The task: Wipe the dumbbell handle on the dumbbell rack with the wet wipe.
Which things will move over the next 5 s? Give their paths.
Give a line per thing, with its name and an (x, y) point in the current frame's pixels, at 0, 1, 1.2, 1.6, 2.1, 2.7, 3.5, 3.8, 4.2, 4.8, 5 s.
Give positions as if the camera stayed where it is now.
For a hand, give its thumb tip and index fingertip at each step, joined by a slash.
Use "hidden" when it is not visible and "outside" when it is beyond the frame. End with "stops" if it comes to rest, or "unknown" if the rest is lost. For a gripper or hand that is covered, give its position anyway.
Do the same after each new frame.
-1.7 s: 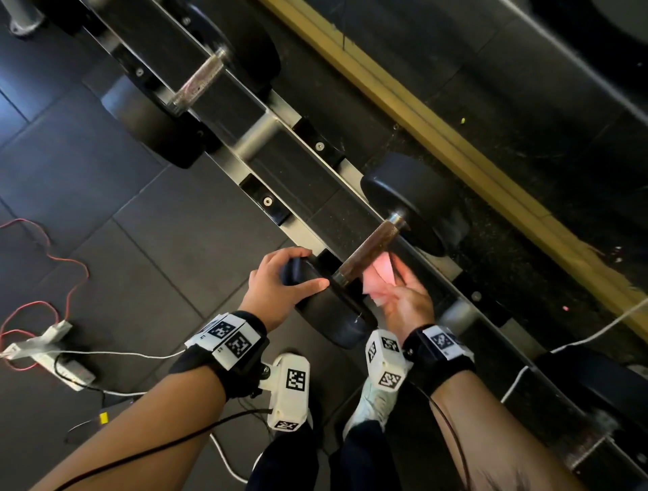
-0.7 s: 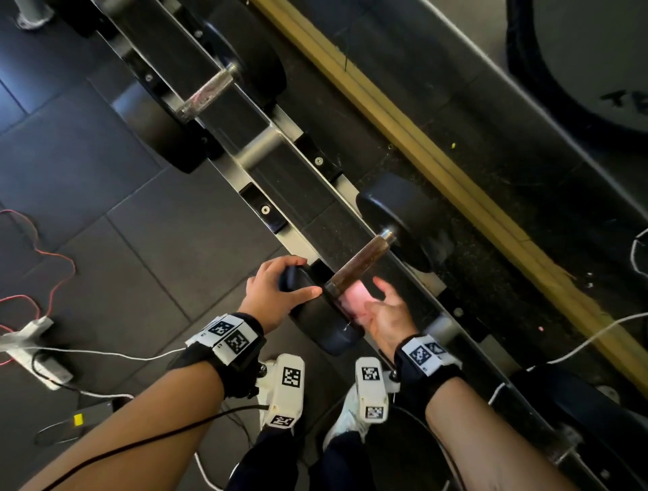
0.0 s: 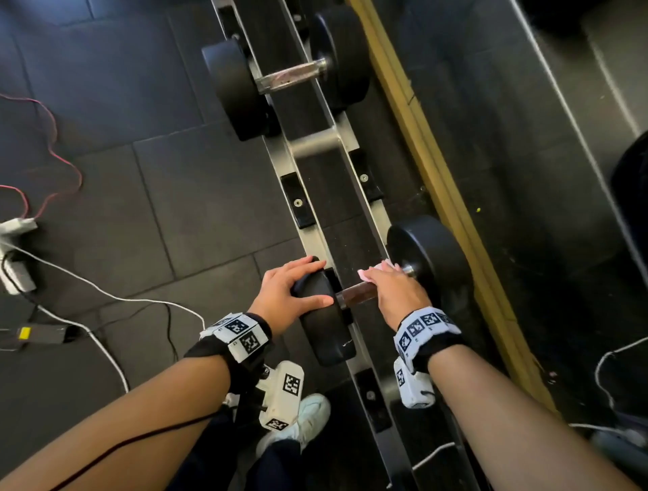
pink wet wipe: (379, 268) (355, 291) (389, 274) (365, 294) (383, 299) (352, 317) (314, 99) (317, 59) (281, 68) (271, 64) (274, 53)
left hand: (329, 300)/(324, 260) (329, 299)/(322, 261) (330, 299)/(323, 261) (328, 298)/(322, 261) (329, 300)/(325, 263) (305, 294)/(314, 272) (208, 66)/(217, 51) (242, 54)/(241, 26) (247, 59)/(244, 37) stops
right hand: (382, 290)/(361, 273) (357, 301)/(335, 295) (398, 288)/(382, 269) (364, 312)/(350, 299) (387, 295)/(379, 284) (350, 316)/(338, 329) (320, 97)/(319, 89) (319, 71)/(317, 54) (267, 64)/(263, 77) (268, 79)/(257, 68) (289, 53)/(271, 44)

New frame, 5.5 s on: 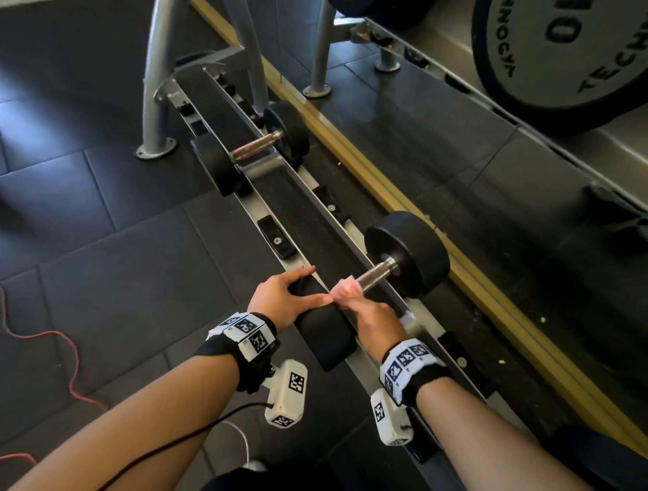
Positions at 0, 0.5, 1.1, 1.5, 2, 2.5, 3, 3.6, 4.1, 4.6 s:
pink wet wipe: (345, 289) (345, 286) (371, 271) (387, 305) (372, 297) (369, 299) (365, 304) (357, 312) (361, 307) (374, 297)
right hand: (325, 322)/(329, 316) (354, 312)/(325, 293) (379, 300)/(356, 274) (374, 305)/(379, 300) (379, 283)/(371, 283) (369, 316)/(379, 282) (373, 315)/(372, 293) (357, 319)/(349, 297) (361, 319)/(359, 294) (374, 311)/(379, 281)

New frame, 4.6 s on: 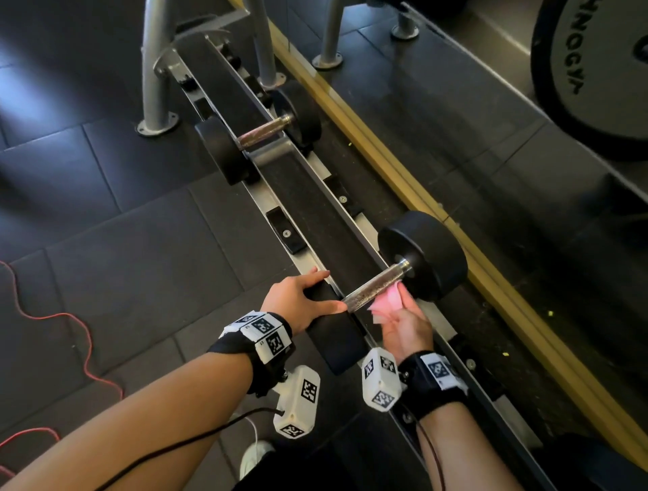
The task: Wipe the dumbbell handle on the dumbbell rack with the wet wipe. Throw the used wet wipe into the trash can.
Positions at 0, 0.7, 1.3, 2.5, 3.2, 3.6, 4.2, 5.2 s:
pink wet wipe: (387, 303) (369, 276) (355, 284) (379, 272) (382, 278) (370, 294) (353, 320) outside
left hand: (345, 305)/(329, 267) (343, 307)/(328, 267) (342, 306)/(328, 268) (342, 307)/(328, 268) (342, 306)/(328, 268) (342, 306)/(327, 267) (192, 333)/(220, 298) outside
right hand: (386, 317)/(392, 286) (389, 291)/(364, 259) (372, 302)/(345, 292) (387, 304)/(369, 269) (393, 315)/(372, 275) (375, 331)/(355, 301) (338, 287)/(334, 250) outside

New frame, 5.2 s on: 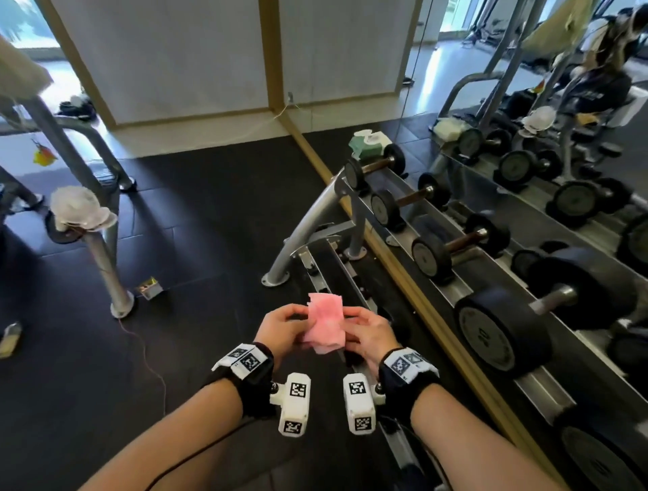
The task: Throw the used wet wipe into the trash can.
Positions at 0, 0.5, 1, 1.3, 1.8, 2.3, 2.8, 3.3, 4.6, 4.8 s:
pink wet wipe: (325, 322) (346, 290) (356, 301) (369, 319) (388, 342) (379, 332) (378, 330) (377, 332) (375, 324) (364, 329)
left hand: (312, 325)/(313, 321) (340, 288)/(340, 279) (348, 302)/(348, 289) (352, 319)/(351, 304) (347, 340)/(347, 322) stops
right hand: (338, 326)/(337, 316) (361, 293)/(354, 285) (361, 301)/(361, 302) (371, 321)/(370, 318) (390, 345)/(391, 346) (374, 334)/(376, 328) (375, 330)/(375, 326) (377, 332)/(375, 327) (376, 336)/(370, 323) (358, 332)/(356, 335)

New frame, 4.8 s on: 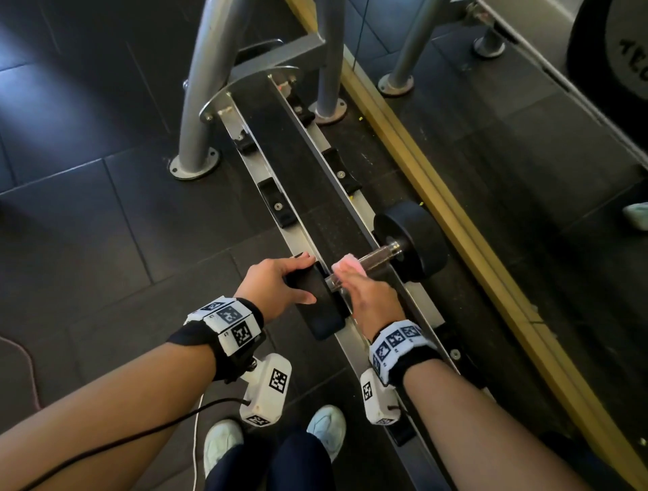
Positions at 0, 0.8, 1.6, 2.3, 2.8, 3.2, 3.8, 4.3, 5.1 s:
pink wet wipe: (349, 266) (376, 243) (354, 266) (345, 273) (340, 263) (339, 258) (352, 260) (344, 266) (354, 260)
right hand: (338, 278)/(334, 276) (375, 263)/(364, 242) (354, 289)/(338, 267) (350, 280)/(333, 273) (356, 288)/(328, 266) (351, 277)/(328, 262) (353, 287)/(338, 270) (350, 272)/(339, 258) (357, 273)/(348, 260)

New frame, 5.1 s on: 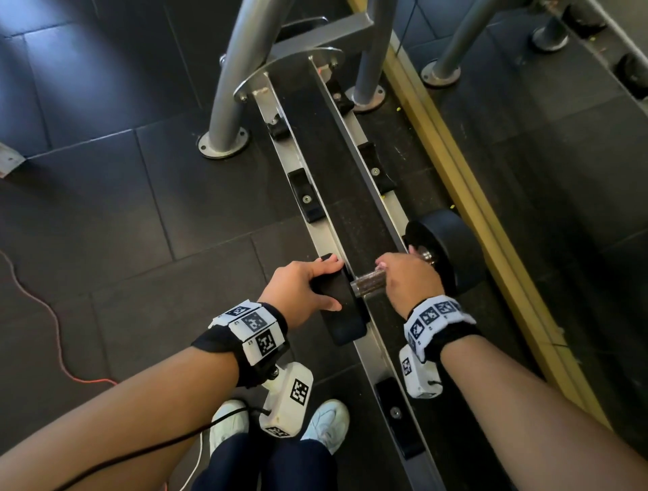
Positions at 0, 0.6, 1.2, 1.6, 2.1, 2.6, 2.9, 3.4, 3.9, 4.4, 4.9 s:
pink wet wipe: (382, 266) (376, 266) (385, 263) (364, 273) (417, 285) (413, 299) (376, 299) (396, 285) (388, 322) hidden hidden
right hand: (383, 279)/(376, 265) (378, 266)/(370, 268) (384, 281)/(376, 262) (367, 283)/(350, 277) (417, 281)/(416, 275) (409, 301)/(416, 287) (378, 292)/(374, 285) (397, 277)/(390, 274) (388, 324)/(387, 312) unknown

